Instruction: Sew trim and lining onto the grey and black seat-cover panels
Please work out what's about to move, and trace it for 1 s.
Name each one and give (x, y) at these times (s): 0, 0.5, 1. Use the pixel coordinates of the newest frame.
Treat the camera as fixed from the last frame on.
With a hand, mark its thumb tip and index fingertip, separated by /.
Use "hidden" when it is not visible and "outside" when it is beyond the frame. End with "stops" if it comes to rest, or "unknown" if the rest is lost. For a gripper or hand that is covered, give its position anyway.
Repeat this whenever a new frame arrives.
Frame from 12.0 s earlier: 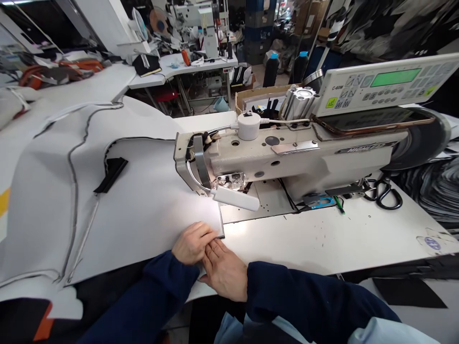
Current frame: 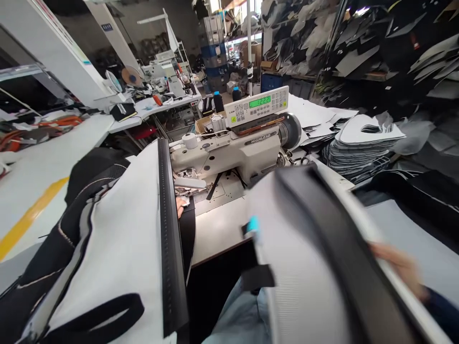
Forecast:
white-lined grey panel with black trim: hidden (203, 270) (181, 261)

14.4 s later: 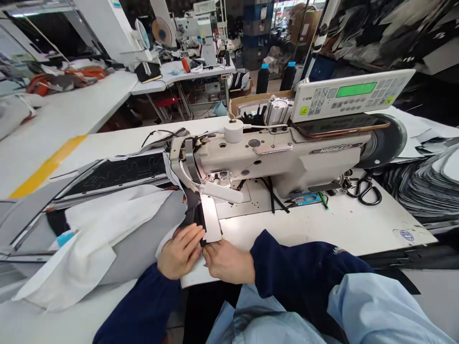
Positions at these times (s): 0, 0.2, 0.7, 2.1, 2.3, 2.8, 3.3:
grey and black seat cover: (100, 205) (99, 202) (110, 198) (107, 186) (106, 181) (111, 186) (110, 187)
white-lined grey panel with black trim: (125, 239) (128, 229) (129, 228) (124, 212) (123, 206) (128, 209) (127, 209)
left hand: (193, 243)/(203, 230) (193, 239)/(199, 225) (196, 244)/(213, 222) (200, 219)/(212, 213) (204, 212)/(212, 209) (201, 219)/(214, 215) (199, 217)/(213, 212)
right hand: (202, 258)/(204, 251) (206, 256)/(202, 248) (212, 257)/(209, 250) (210, 233)/(208, 227) (210, 227)/(206, 223) (210, 244)/(208, 236) (217, 233)/(216, 236)

